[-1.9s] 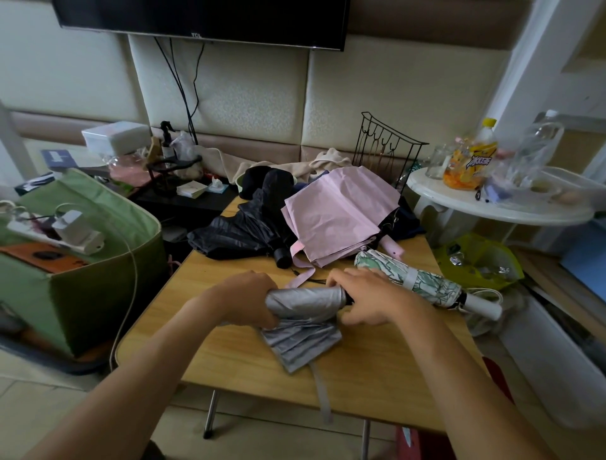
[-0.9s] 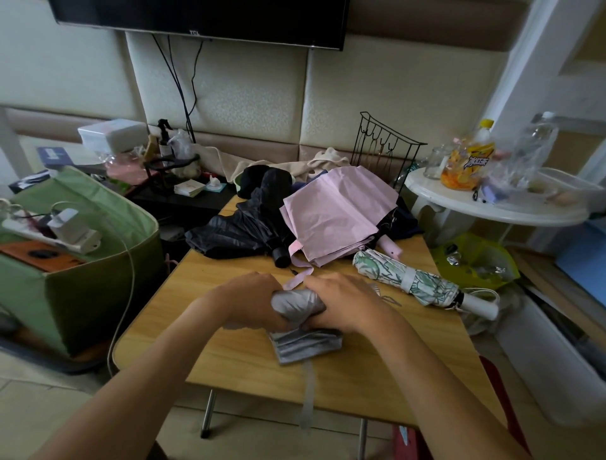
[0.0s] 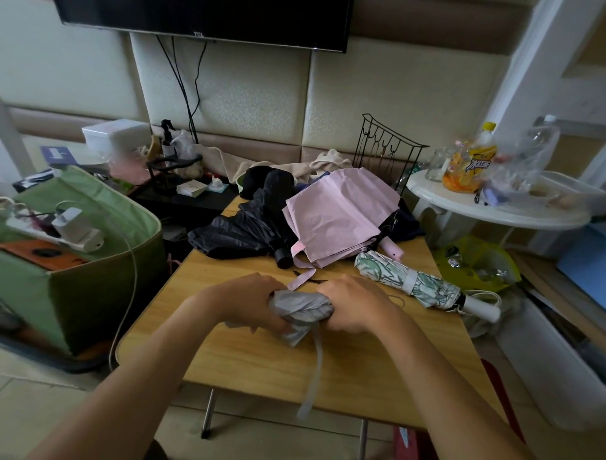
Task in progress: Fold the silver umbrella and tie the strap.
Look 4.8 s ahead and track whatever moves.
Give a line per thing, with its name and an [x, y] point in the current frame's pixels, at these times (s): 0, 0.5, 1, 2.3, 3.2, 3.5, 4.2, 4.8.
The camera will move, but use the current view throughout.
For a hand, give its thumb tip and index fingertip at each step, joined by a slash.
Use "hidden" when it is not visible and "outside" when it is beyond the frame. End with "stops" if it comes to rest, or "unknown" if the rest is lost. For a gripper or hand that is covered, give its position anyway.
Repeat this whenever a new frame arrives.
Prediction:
silver folding umbrella: [300, 308] [301, 302] [304, 315] [308, 267] [305, 260] [292, 269] [290, 280] [289, 280]
left hand: [288, 329]/[284, 314] [292, 321]/[285, 309] [296, 338]/[289, 321] [294, 276]/[290, 288] [293, 272]/[302, 273] [301, 249]/[310, 259] [299, 262]/[298, 262] [286, 270]/[301, 272]
right hand: [325, 317]/[330, 311] [319, 307]/[313, 292] [315, 340]/[311, 320] [300, 274]/[303, 282] [304, 260]/[297, 282] [290, 271]/[284, 292] [310, 258]/[314, 271] [303, 268]/[299, 276]

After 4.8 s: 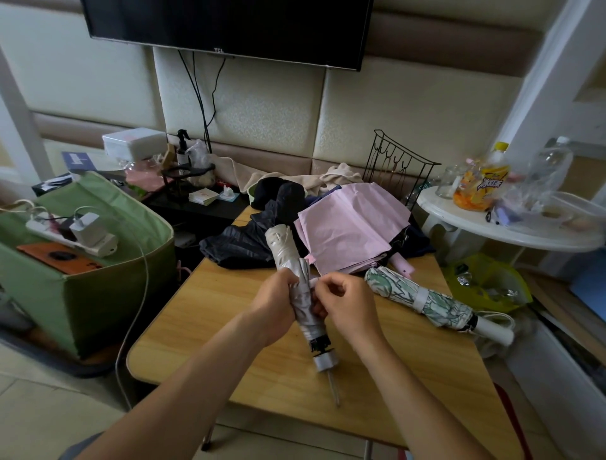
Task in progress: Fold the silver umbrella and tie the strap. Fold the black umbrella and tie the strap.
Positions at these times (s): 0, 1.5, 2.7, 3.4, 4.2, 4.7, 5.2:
silver folding umbrella: [300, 294] [317, 296] [298, 291] [316, 308] [384, 322] [411, 315] [394, 308]
left hand: [298, 284]/[313, 286] [304, 252]/[304, 260] [279, 227]/[281, 242] [268, 264]/[280, 280] [358, 317]/[357, 293] [393, 316]/[399, 278] [387, 310]/[399, 281]
right hand: [315, 282]/[310, 290] [314, 330]/[310, 319] [302, 335]/[314, 330] [341, 328]/[347, 312] [400, 339]/[413, 302] [428, 325]/[437, 284] [411, 294]/[413, 283]

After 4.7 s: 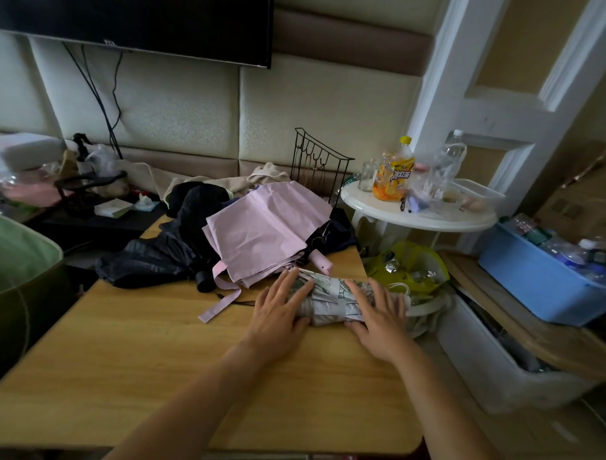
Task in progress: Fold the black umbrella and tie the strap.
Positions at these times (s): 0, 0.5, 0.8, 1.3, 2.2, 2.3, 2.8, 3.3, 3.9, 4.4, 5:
silver folding umbrella: [329, 310] [312, 306] [340, 308] stops
black folding umbrella: [169, 252] [169, 252] [169, 252] [173, 252] [198, 284] [195, 285] [191, 286] [186, 287] stops
left hand: [309, 315]/[312, 276] [302, 309]/[312, 279] [198, 282]/[213, 276] [124, 293]/[138, 282] [159, 333]/[148, 300] [144, 332]/[119, 302] [115, 328]/[110, 329] [107, 332]/[110, 336] [104, 328]/[103, 332] [87, 285]/[91, 273] [133, 285]/[129, 280]
right hand: [345, 318]/[350, 276] [325, 290]/[329, 278] [251, 288]/[244, 282] [191, 283]/[200, 272] [245, 306]/[244, 284] [233, 301]/[237, 304] [189, 338]/[201, 330] [170, 350]/[180, 352] [169, 332]/[203, 318] [181, 293]/[183, 290] [173, 298]/[182, 291]

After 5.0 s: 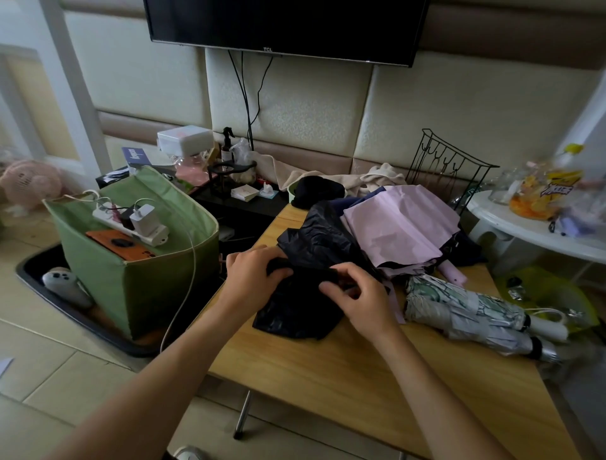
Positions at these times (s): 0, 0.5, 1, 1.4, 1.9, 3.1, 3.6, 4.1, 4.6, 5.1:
black folding umbrella: [311, 270] [317, 264] [320, 257] [319, 258] [315, 263] [315, 267] [310, 272] [305, 275] stops
left hand: [290, 265]/[287, 259] [315, 339]/[320, 309] [316, 293]/[316, 287] [289, 286]/[298, 284] [285, 294]/[272, 307] [301, 322]/[314, 297] [277, 264]/[278, 259] [270, 274]/[267, 272] [273, 279]/[276, 276] [281, 260]/[290, 254]
right hand: [323, 282]/[329, 278] [338, 275]/[356, 254] [321, 288]/[322, 289] [315, 295]/[320, 285] [303, 309]/[310, 298] [349, 265]/[365, 256] [314, 312]/[310, 298] [319, 310]/[332, 283] [323, 309]/[324, 308] [315, 323]/[315, 320]

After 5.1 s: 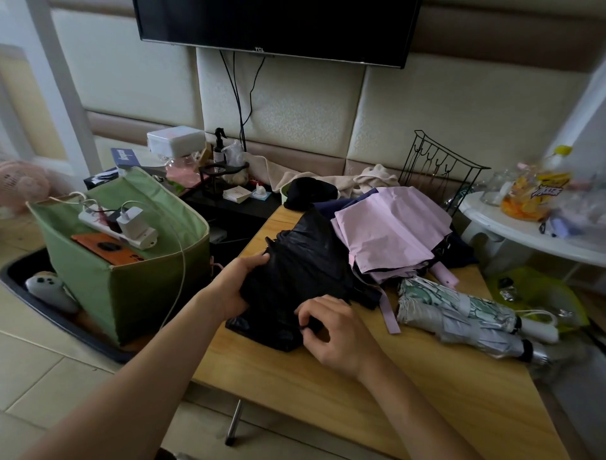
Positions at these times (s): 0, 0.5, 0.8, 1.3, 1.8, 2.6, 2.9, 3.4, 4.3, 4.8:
black folding umbrella: [296, 280] [308, 278] [302, 276] [303, 274] [301, 281] [301, 282] [297, 295] [300, 299] stops
left hand: [272, 264]/[281, 258] [288, 280]/[306, 264] [296, 326]/[300, 291] [299, 332]/[301, 293] [280, 292]/[282, 274] [273, 267]/[273, 282] [262, 258]/[248, 265] [282, 284]/[260, 264] [265, 288]/[267, 270] [266, 284]/[269, 267]
right hand: [305, 327]/[306, 324] [303, 335]/[292, 337] [339, 292]/[325, 281] [327, 261]/[339, 253] [329, 284]/[326, 275] [357, 306]/[354, 281] [358, 310]/[343, 286] [364, 275]/[358, 271] [350, 239]/[345, 239] [321, 252]/[320, 252]

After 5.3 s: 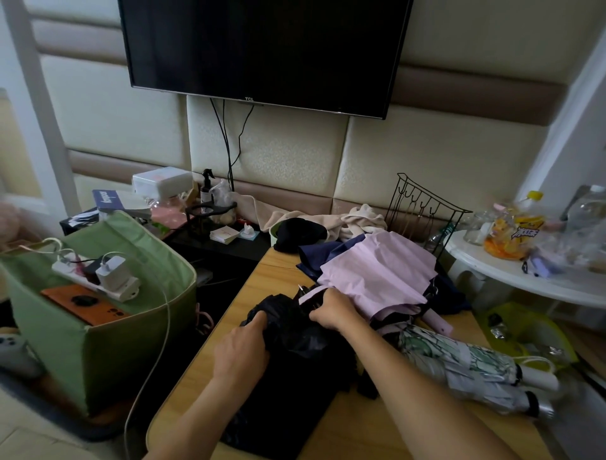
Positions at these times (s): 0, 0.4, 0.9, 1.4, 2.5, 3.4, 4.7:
black folding umbrella: [297, 360] [298, 359] [295, 358] [295, 363] [285, 361] [282, 366] [289, 369]
left hand: [259, 344]/[262, 325] [256, 334]/[263, 319] [252, 338]/[259, 318] [253, 338]/[260, 328] [251, 352]/[250, 317] [243, 312]/[264, 325] [258, 353]/[261, 351]
right hand: [315, 316]/[318, 301] [296, 292]/[299, 307] [311, 298]/[317, 300] [287, 307]/[284, 315] [278, 344]/[290, 345] [311, 378]/[324, 377] [312, 373]/[305, 383]

